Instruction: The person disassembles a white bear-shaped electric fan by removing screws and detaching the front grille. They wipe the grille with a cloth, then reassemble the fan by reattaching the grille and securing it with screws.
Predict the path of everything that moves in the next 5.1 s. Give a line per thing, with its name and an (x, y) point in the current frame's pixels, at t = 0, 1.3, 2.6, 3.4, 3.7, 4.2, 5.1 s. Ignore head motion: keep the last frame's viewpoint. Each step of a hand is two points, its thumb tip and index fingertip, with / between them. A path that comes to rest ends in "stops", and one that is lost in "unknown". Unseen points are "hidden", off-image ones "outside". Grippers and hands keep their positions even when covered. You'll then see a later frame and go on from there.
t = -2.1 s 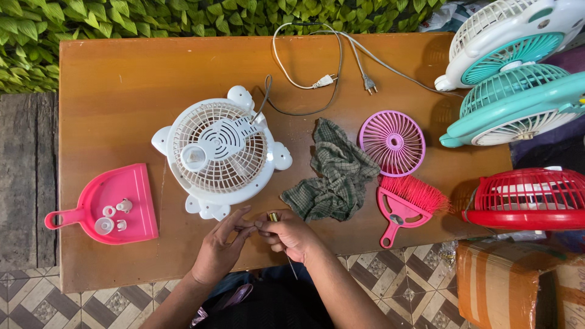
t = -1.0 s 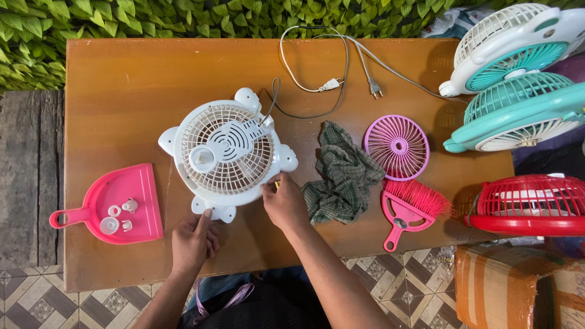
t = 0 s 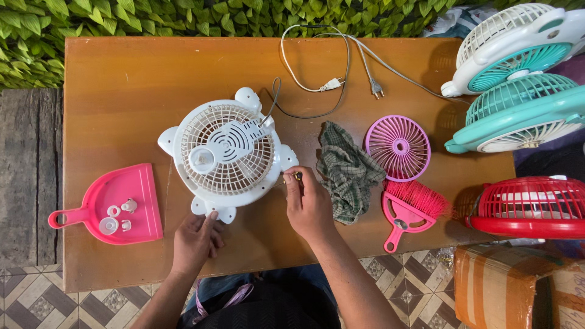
white bear-shaped fan: (227, 154) (234, 145) (235, 143) (235, 142) (234, 142) (236, 143) (213, 141)
left hand: (215, 214)/(217, 219) (209, 199)/(213, 202) (209, 196)/(209, 200) (210, 196)/(209, 200) (209, 196)/(208, 201) (208, 196)/(210, 201) (189, 191)/(198, 192)
right hand: (285, 175)/(287, 174) (253, 173)/(269, 176) (259, 188)/(268, 186) (255, 194)/(252, 175) (268, 186)/(267, 177) (265, 187)/(263, 183) (285, 171)/(287, 177)

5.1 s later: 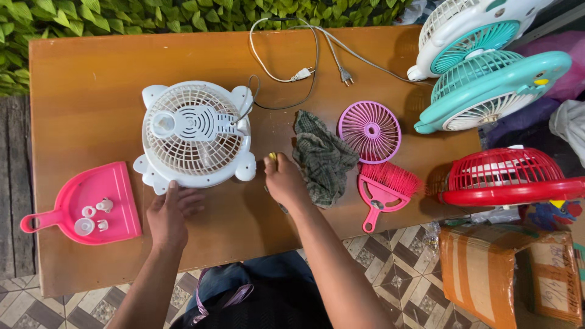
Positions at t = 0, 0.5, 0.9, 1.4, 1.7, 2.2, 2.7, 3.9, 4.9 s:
white bear-shaped fan: (196, 133) (216, 136) stops
yellow and black screwdriver: (272, 158) (272, 168) (273, 155) (267, 159) (264, 158) (244, 176) (267, 161) (282, 170) (284, 170)
left hand: (173, 183)/(183, 185) (182, 169)/(179, 162) (242, 185)/(249, 182) (244, 182)/(250, 183) (245, 182)/(252, 183) (244, 186)/(249, 186) (244, 184)/(248, 186) (89, 185)/(88, 192) (95, 182)/(92, 190)
right hand: (267, 159)/(271, 166) (256, 177)/(266, 176) (264, 159)/(267, 153) (259, 163)/(264, 154) (256, 162)/(261, 155) (246, 180)/(247, 173) (254, 163)/(263, 159) (282, 174)/(287, 166) (281, 171)/(289, 170)

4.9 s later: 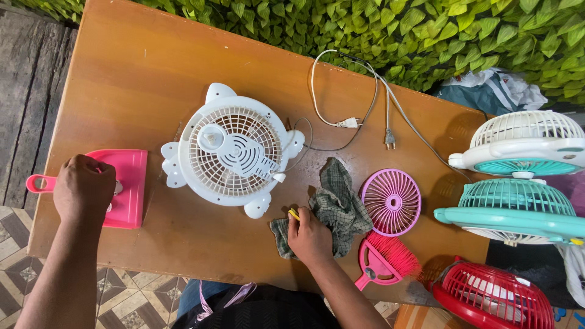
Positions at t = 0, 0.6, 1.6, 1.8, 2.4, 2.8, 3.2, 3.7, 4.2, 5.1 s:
yellow and black screwdriver: (293, 215) (273, 237) (261, 208) (261, 205) (290, 206) (278, 211) (274, 212) hidden hidden hidden
left hand: (102, 163)/(96, 170) (251, 232)/(252, 235) (241, 222)/(243, 225) (240, 224)/(243, 227) (251, 221)/(251, 218) (250, 216)/(251, 215) (251, 216)/(252, 215) (207, 203)/(213, 204) (200, 199)/(200, 196) (181, 194)/(184, 190)
right hand: (290, 215)/(298, 217) (264, 239)/(268, 232) (260, 216)/(266, 207) (259, 213)/(267, 208) (282, 209)/(289, 208) (267, 213)/(271, 208) (265, 214)/(269, 210) (258, 220)/(266, 217) (261, 212)/(278, 215) (249, 217)/(259, 213)

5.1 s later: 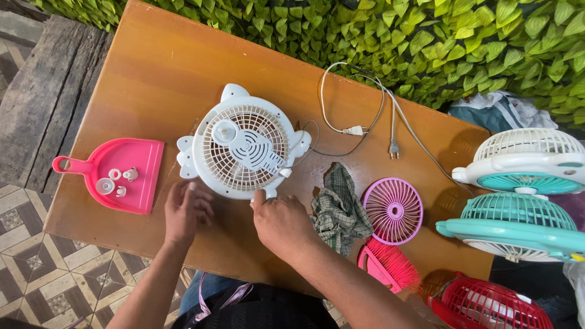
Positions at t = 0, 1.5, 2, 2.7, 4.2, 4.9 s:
white bear-shaped fan: (243, 147) (247, 147) (245, 147) (244, 147) (238, 158) (237, 239)
yellow and black screwdriver: hidden hidden hidden (286, 210) (334, 248) (334, 248)
left hand: (194, 185)/(197, 183) (187, 182)/(192, 180) (187, 184)/(191, 181) (193, 187)/(191, 180) (187, 188)/(187, 158) (168, 262)/(172, 235)
right hand: (257, 209)/(267, 207) (275, 210)/(269, 186) (271, 210)/(269, 186) (285, 217)/(287, 199) (256, 204)/(285, 178) (278, 277)/(295, 238)

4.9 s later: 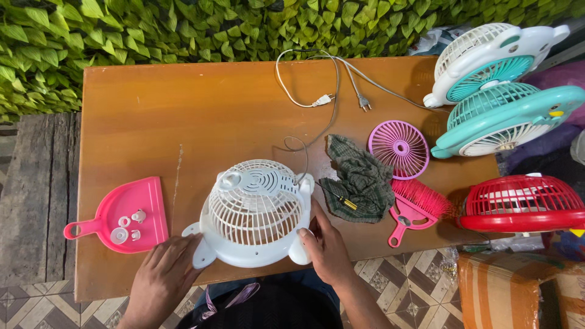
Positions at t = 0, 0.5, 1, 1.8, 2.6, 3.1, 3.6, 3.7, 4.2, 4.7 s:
white bear-shaped fan: (254, 216) (249, 172) (245, 183) (237, 169) (224, 149) (224, 149) (228, 147) stops
round pink fan grille: (399, 149) (399, 149) (399, 149) (399, 149) (398, 142) (394, 140) (387, 143) (388, 138) (331, 216) (280, 232)
left hand: (201, 264)/(195, 235) (196, 189)/(191, 178) (192, 159)/(190, 161) (206, 162)/(181, 140) (177, 199)/(162, 187) (219, 234)/(209, 220) (222, 190)/(238, 190) (220, 186)/(237, 188) (255, 227)/(272, 222) (259, 231)/(262, 221)
right hand: (304, 232)/(305, 196) (313, 176)/(306, 148) (288, 173)/(293, 153) (282, 174)/(284, 163) (390, 157)/(413, 140) (378, 153)/(411, 138) (386, 142)/(419, 133) (395, 139)/(419, 126) (359, 214)/(359, 203) (344, 215)/(351, 202)

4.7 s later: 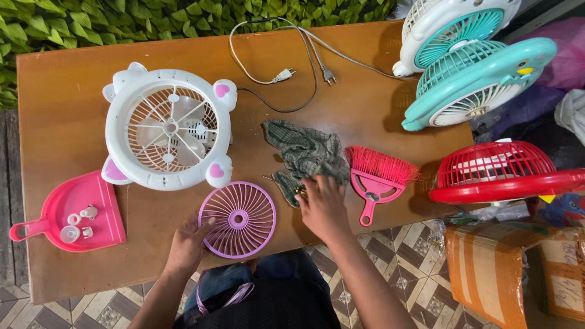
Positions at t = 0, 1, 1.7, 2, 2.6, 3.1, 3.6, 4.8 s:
white bear-shaped fan: (168, 130) (168, 130) (168, 130) (168, 130) (168, 130) (171, 132) (237, 94) (240, 89)
yellow and black screwdriver: (297, 190) (247, 169) stops
round pink fan grille: (238, 219) (222, 227) (225, 211) (215, 218) (210, 215) (195, 216) (175, 205) (155, 200)
green checked cloth: (308, 160) (293, 167) (197, 211) (195, 211) (160, 221) (95, 219) (95, 219) (152, 185)
left hand: (212, 221)/(217, 210) (207, 226)/(211, 216) (220, 253)/(207, 226) (220, 256)/(197, 215) (209, 248)/(198, 223) (201, 248)/(184, 219) (188, 235)/(172, 211) (193, 230)/(144, 200)
right hand: (298, 198)/(305, 183) (295, 192)/(304, 165) (219, 234)/(208, 205) (222, 230)/(215, 209) (196, 236)/(188, 217) (209, 141)/(229, 126) (271, 102)/(279, 107) (207, 194)/(196, 172)

